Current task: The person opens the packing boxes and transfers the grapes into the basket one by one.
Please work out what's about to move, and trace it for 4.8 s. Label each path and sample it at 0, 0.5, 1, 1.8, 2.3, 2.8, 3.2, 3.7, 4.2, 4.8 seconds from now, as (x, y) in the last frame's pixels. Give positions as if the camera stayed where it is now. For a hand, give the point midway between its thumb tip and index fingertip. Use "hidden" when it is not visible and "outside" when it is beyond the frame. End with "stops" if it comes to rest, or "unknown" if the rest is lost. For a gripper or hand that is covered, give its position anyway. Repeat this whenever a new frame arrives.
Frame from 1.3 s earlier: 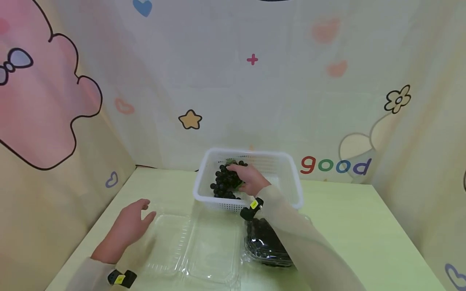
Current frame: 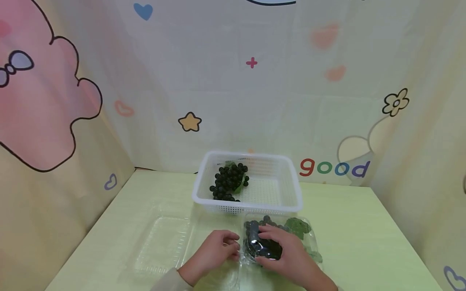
right hand: (256, 240) (260, 249) (258, 249) (251, 246) (250, 245) (251, 245) (251, 246) (251, 244) (277, 251) (299, 250)

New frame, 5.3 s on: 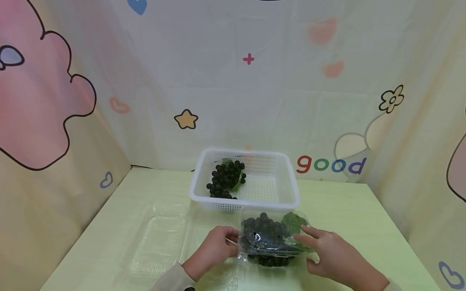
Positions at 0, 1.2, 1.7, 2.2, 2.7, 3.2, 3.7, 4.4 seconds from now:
clear plastic clamshell box: (277, 238) (287, 240) (294, 237) (305, 235) (314, 231) (319, 228) (325, 227) (326, 226)
bunch of dark grapes with green leaves: (269, 238) (279, 242) (287, 239) (299, 237) (308, 234) (314, 231) (320, 230) (322, 228)
left hand: (244, 238) (257, 242) (267, 241) (280, 242) (289, 239) (295, 237) (300, 235) (302, 233)
right hand: (298, 242) (292, 247) (299, 240) (315, 236) (323, 231) (327, 228) (334, 220) (336, 217)

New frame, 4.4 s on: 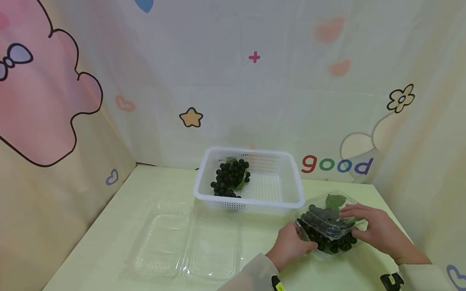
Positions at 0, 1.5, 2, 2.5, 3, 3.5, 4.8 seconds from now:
clear plastic clamshell box: (331, 226) (339, 222) (340, 215) (342, 211) (339, 219) (329, 228) (321, 238)
bunch of dark grapes with green leaves: (328, 229) (335, 229) (337, 228) (336, 232) (326, 239) (313, 244) (308, 246)
left hand: (307, 233) (311, 231) (310, 229) (301, 225) (288, 223) (276, 222) (275, 239)
right hand: (341, 217) (347, 196) (345, 181) (347, 172) (349, 179) (343, 192) (334, 203)

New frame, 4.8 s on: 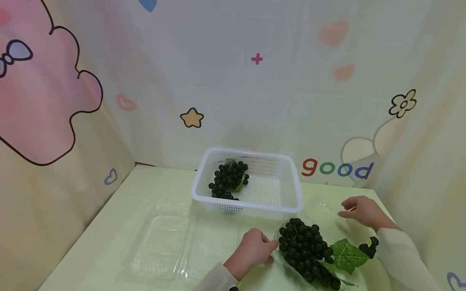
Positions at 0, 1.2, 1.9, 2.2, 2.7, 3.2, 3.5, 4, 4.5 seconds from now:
clear plastic clamshell box: (321, 242) (304, 255) (294, 256) stops
bunch of dark grapes with green leaves: (307, 251) (287, 250) (276, 248) (275, 248) (274, 248) stops
left hand: (274, 243) (262, 233) (251, 229) stops
right hand: (334, 207) (308, 241) (299, 242) (299, 240) (295, 232) (294, 229) (292, 228) (290, 230) (289, 231)

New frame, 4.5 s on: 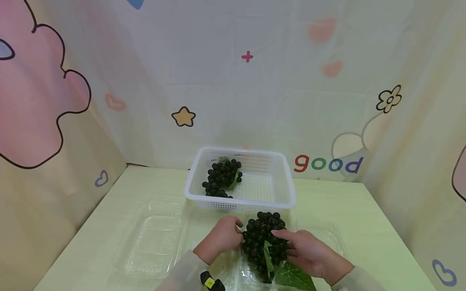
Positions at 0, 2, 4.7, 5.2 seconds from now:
right hand: (282, 226) (259, 228) (269, 231) unknown

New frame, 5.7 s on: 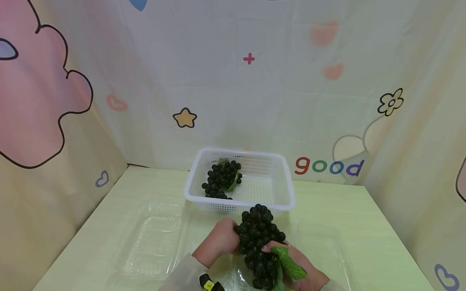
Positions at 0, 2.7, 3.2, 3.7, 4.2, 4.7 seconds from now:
bunch of dark grapes with green leaves: (262, 243) (269, 188) (268, 176) (268, 165) (265, 165) (263, 170)
right hand: (262, 239) (268, 183) (267, 170) (269, 159) (264, 159) (261, 164)

